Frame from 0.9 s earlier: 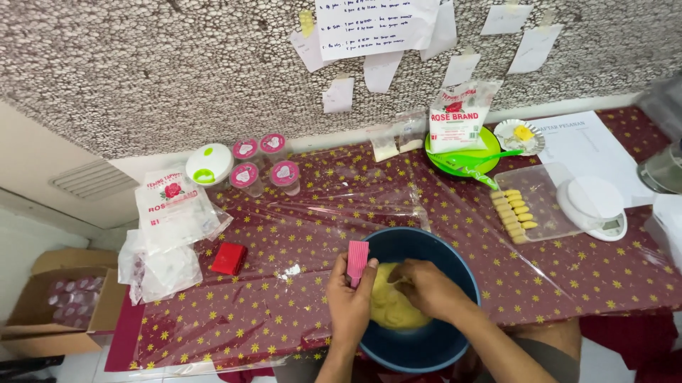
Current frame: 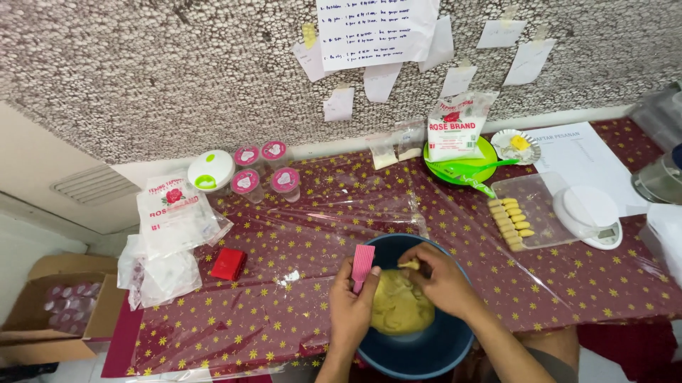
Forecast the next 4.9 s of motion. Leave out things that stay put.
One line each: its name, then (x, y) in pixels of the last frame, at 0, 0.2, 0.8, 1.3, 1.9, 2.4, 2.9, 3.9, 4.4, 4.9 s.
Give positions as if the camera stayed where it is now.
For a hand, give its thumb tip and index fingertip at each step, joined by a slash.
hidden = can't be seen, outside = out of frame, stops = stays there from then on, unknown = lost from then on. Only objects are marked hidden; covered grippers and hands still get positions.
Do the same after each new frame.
pink ridged plastic dough paddle: (362, 265) (359, 259) (354, 252) (369, 254) (424, 290) (412, 274) (371, 262) (369, 264) (368, 265) (373, 258)
small piece of yellow dough: (409, 265) (406, 266) (399, 269) (382, 282) hidden hidden hidden hidden hidden hidden
left hand: (377, 269)/(374, 273) (363, 264)/(372, 271) (357, 260)/(366, 245) (376, 251)/(385, 243) (389, 272)/(404, 258) (370, 262)/(394, 250) (360, 264)/(386, 254) (362, 270)/(402, 262) (362, 279)/(389, 261) (368, 259)/(388, 250)
right hand: (402, 273)/(400, 266) (398, 299)/(400, 285) (401, 279)/(394, 262) (395, 293)/(383, 289) (380, 311)/(357, 252) (377, 323)/(339, 267) (382, 327)/(337, 276) (369, 331)/(337, 275) (370, 330)/(328, 281) (353, 352)/(315, 292)

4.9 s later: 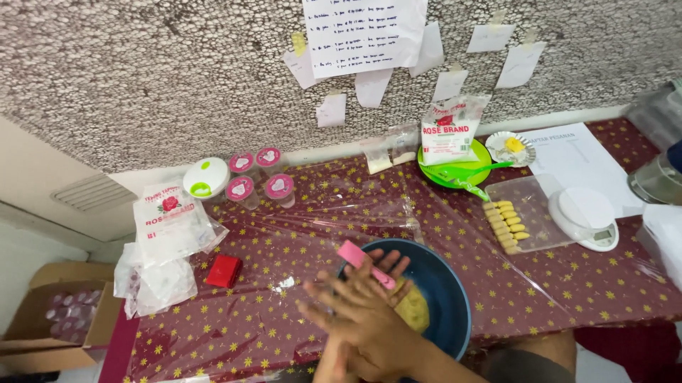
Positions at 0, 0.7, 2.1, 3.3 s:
pink ridged plastic dough paddle: (364, 264) (370, 280) (379, 269) (399, 266)
left hand: (360, 265)/(380, 256) (369, 277)/(384, 267) (366, 268)/(379, 283) (388, 276)/(398, 278)
right hand: (337, 361)/(303, 300) (345, 348)/(314, 302) (385, 282)/(378, 269) (393, 272)/(392, 252)

